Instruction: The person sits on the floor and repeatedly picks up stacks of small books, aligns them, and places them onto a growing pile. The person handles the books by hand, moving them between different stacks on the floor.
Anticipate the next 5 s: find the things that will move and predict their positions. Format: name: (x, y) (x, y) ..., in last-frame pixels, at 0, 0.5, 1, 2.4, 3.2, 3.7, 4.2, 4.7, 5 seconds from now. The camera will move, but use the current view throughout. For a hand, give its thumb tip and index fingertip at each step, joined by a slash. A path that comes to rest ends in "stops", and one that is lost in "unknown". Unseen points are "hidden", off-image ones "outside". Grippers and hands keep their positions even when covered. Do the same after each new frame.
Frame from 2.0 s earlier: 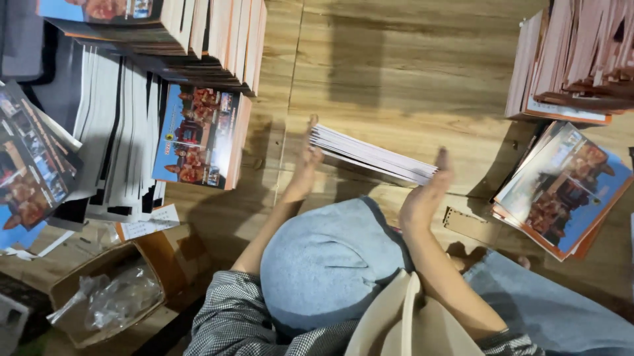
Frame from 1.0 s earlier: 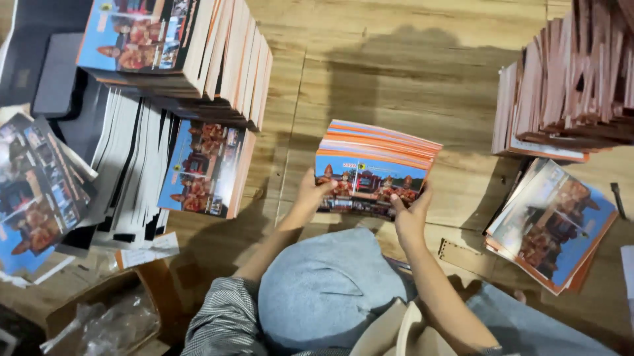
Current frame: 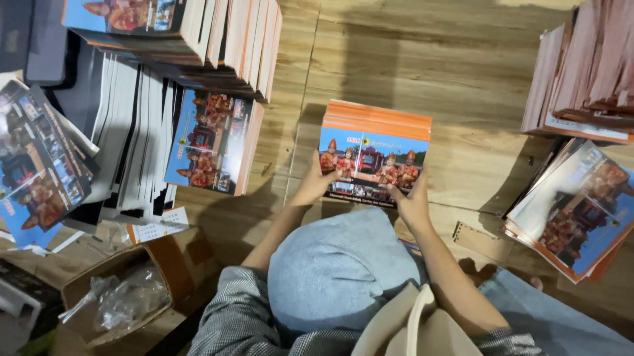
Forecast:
stack of blue and orange booklets: (373, 155) (386, 164) (385, 164) (390, 178) (381, 188) (381, 177) (382, 182) (384, 167) (379, 177)
left hand: (344, 173)/(325, 149) (341, 175)/(318, 138) (335, 163)/(331, 135) (359, 189)/(340, 153) (351, 191)/(334, 167) (353, 187)/(337, 168) (348, 195)/(334, 173) (348, 183)/(338, 165) (345, 181)/(357, 156)
right hand: (386, 188)/(421, 162) (403, 191)/(460, 165) (454, 174)/(452, 153) (408, 190)/(447, 165) (390, 195)/(416, 177) (393, 190)/(412, 175) (402, 199)/(421, 174) (379, 186)/(387, 161) (378, 188)/(402, 171)

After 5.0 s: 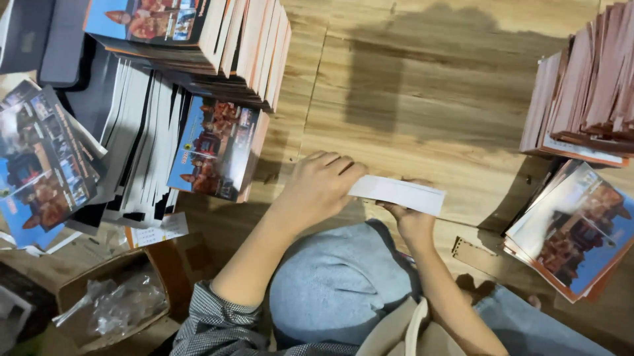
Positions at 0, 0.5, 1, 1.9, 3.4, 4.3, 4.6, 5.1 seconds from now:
stack of blue and orange booklets: (381, 190) (375, 180) (375, 185) (372, 187) (201, 157) (212, 153) stops
left hand: (349, 193)/(362, 170) (362, 196)/(344, 154) (361, 198)/(345, 171) (379, 197)/(390, 175) (176, 175)/(172, 183) (165, 179)/(194, 176) (230, 185)/(163, 190) (249, 196)/(193, 170)
right hand: (379, 201)/(404, 185) (366, 199)/(391, 177) (367, 197)/(378, 194) (369, 208)/(381, 195) (403, 229)/(410, 211) (404, 230)/(407, 215) (399, 227)/(402, 213) unknown

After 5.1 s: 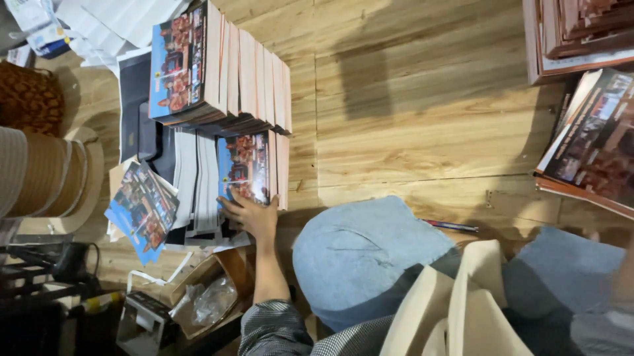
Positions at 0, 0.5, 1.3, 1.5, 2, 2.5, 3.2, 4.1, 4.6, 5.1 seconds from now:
stack of blue and orange booklets: (594, 138) (594, 138) (596, 154) (577, 153) (500, 157) (365, 181) (374, 168) (383, 166) (387, 169) (381, 143)
left hand: (278, 200)/(230, 188) (282, 200)/(239, 181) (291, 212)/(252, 202) (304, 212)/(272, 199) (332, 194)/(294, 171) (328, 184)/(316, 154) (332, 174)/(318, 155) (350, 196)/(320, 152) (361, 178)/(348, 165) (342, 179)/(314, 154)

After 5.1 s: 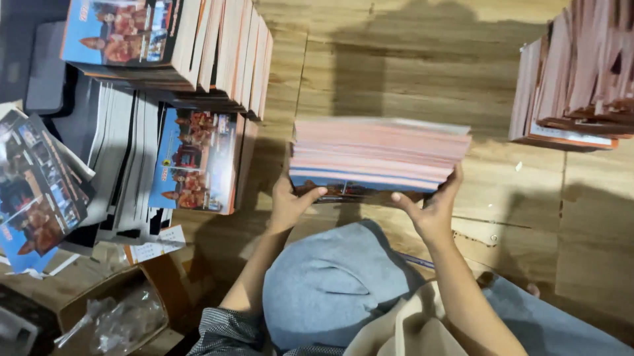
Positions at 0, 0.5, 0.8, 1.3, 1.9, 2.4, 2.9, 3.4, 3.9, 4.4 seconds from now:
stack of blue and orange booklets: (376, 160) (358, 194) (359, 187) (358, 198) (360, 204) (365, 201) (355, 193) (358, 185) stops
left hand: (326, 190)/(298, 153) (329, 219)/(302, 165) (332, 214)/(298, 166) (330, 209)/(310, 173) (332, 212)/(310, 173) (315, 210)/(319, 176) (337, 210)/(306, 156) (322, 178)/(309, 140) (314, 168)/(313, 139) (306, 181)/(310, 141)
right hand: (393, 200)/(447, 163) (378, 217)/(426, 164) (380, 211)/(426, 168) (391, 216)/(441, 152) (324, 231)/(332, 171) (363, 223)/(370, 191) (369, 212)/(399, 170) (389, 184)/(422, 154) (404, 181)/(421, 159) (368, 215)/(416, 162)

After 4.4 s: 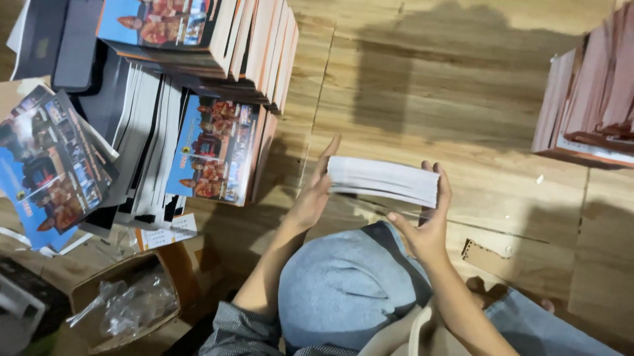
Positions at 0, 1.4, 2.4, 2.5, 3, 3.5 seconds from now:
stack of blue and orange booklets: (382, 183) (380, 194) (377, 187) (379, 194) (375, 201) (336, 181)
left hand: (332, 178)/(336, 138) (383, 213)/(398, 173) (344, 203)/(315, 168) (345, 207)/(325, 172) (343, 215)/(329, 185) (309, 206)/(299, 187)
right hand: (390, 216)/(444, 166) (377, 208)/(403, 183) (385, 209)/(406, 193) (391, 209)/(409, 193) (391, 212)/(410, 191) (363, 203)/(411, 157)

